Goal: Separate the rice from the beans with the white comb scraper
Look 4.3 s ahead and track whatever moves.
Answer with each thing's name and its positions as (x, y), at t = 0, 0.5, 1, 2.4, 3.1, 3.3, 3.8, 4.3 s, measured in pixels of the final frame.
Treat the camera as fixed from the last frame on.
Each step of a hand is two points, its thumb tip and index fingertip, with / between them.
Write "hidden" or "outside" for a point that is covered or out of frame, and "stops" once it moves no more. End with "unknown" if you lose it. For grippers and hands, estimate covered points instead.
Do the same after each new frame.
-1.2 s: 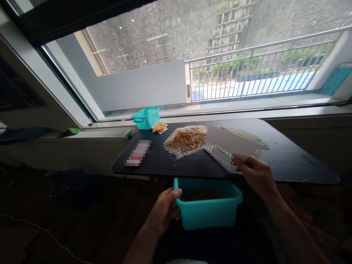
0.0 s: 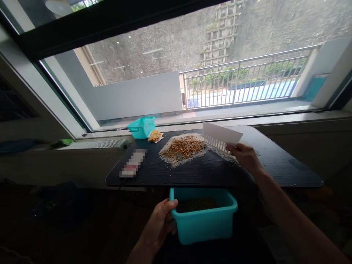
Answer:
white comb scraper: (221, 139) (210, 145) (207, 150) (219, 152) (218, 153) (222, 154) (219, 153) (217, 153)
pile of mixed beans and rice: (184, 148) (180, 149) stops
left hand: (177, 198)/(171, 211) (178, 198)/(170, 211) (178, 198)/(170, 211) (182, 199)/(175, 213) stops
right hand: (227, 146)/(226, 149) (217, 152)/(218, 157) (217, 158)/(217, 161) (228, 154)/(227, 156) (228, 156)/(228, 156) (233, 154)/(232, 157) (231, 155)/(229, 157) (227, 157)/(225, 154)

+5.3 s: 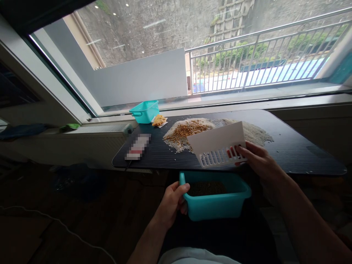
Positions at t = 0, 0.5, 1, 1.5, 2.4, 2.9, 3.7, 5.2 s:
white comb scraper: (218, 144) (224, 137) (224, 140) (225, 138) (222, 142) (220, 144) (215, 143) (219, 139)

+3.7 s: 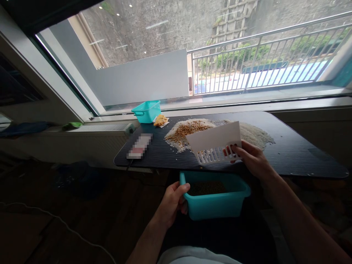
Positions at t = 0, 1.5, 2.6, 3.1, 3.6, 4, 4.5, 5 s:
white comb scraper: (216, 143) (220, 140) (218, 140) (217, 143) (217, 145) (202, 143) (214, 143) (232, 147)
teal plastic tub with dark beans: (215, 195) (214, 195) (214, 195) (214, 195) (214, 195) (206, 193) stops
left hand: (190, 182)/(182, 193) (190, 182)/(182, 194) (190, 182)/(182, 193) (190, 182)/(182, 194) (190, 182)/(182, 193) (183, 180)/(174, 192) (184, 182)/(176, 191) (185, 182)/(177, 193)
right hand: (230, 146)/(227, 145) (232, 142)/(230, 142) (232, 143)/(228, 142) (231, 145)/(227, 143) (232, 146)/(229, 144) (215, 148)/(212, 145) (226, 148)/(223, 147) (238, 157)/(237, 159)

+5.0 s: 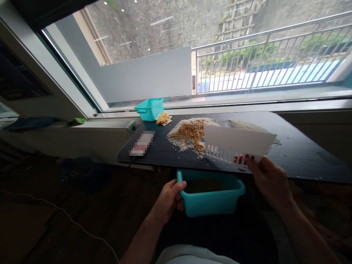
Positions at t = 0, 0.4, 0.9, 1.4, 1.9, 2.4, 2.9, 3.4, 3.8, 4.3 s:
white comb scraper: (237, 147) (234, 139) (227, 139) (227, 140) (224, 144) (221, 145) (226, 143) (229, 140) (230, 158) (246, 152)
right hand: (243, 158)/(241, 160) (239, 148)/(239, 151) (235, 144)/(233, 144) (239, 144)/(236, 145) (239, 147)/(236, 148) (234, 148)/(232, 149) (238, 146)/(237, 147) (240, 144)/(238, 145) (243, 164)/(241, 165) (247, 163)/(247, 164)

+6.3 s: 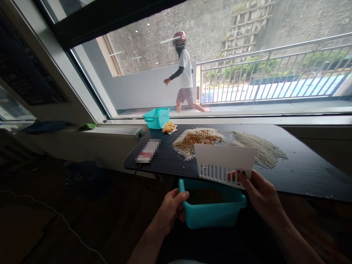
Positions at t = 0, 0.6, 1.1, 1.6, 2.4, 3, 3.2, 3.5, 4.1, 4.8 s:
white comb scraper: (224, 163) (244, 152) (225, 164) (238, 151) (234, 153) (229, 155) (227, 157) (227, 158) (215, 158) (183, 156)
teal plastic tub with dark beans: (212, 205) (212, 204) (212, 206) (213, 205) (213, 204) (213, 204) (212, 204) (211, 203) (204, 201) (179, 194)
left hand: (189, 190)/(182, 200) (190, 190)/(182, 199) (190, 191)/(182, 200) (191, 191)/(183, 200) (191, 192)/(183, 200) (190, 192)/(182, 200) (191, 191)/(182, 200) (189, 190)/(181, 200) (181, 188)/(173, 199) (158, 185)/(149, 198)
right hand: (237, 171)/(234, 169) (245, 167)/(247, 169) (232, 177)/(235, 180) (242, 164)/(244, 166) (239, 164)/(241, 167) (235, 164)/(238, 167) (235, 167)/(237, 169) (235, 167)/(236, 168) (222, 167)/(225, 169) (194, 164)/(194, 163)

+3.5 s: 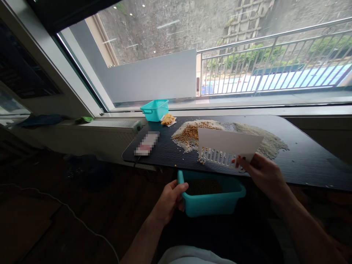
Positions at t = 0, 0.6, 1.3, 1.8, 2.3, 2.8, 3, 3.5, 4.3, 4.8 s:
white comb scraper: (228, 149) (215, 149) (183, 148) (153, 149) (149, 154) (197, 142) (224, 139) (219, 146) (219, 156) (238, 146)
teal plastic tub with dark beans: (211, 194) (204, 192) (178, 185) (163, 184) (160, 183) (180, 188) (209, 195) (208, 195) (208, 195) (211, 195)
left hand: (189, 182)/(181, 191) (181, 179)/(172, 190) (157, 177)/(149, 189) (140, 176)/(131, 191) (137, 175)/(128, 188) (158, 178)/(150, 189) (181, 179)/(172, 189) (182, 180)/(174, 190) (183, 178)/(173, 191) (184, 179)/(177, 190)
right hand: (236, 158)/(236, 160) (223, 159)/(225, 160) (194, 155)/(193, 155) (169, 148)/(168, 149) (161, 147)/(158, 150) (213, 146)/(209, 143) (233, 147)/(232, 144) (230, 156)/(227, 153) (229, 167)/(230, 163) (238, 166)/(238, 164)

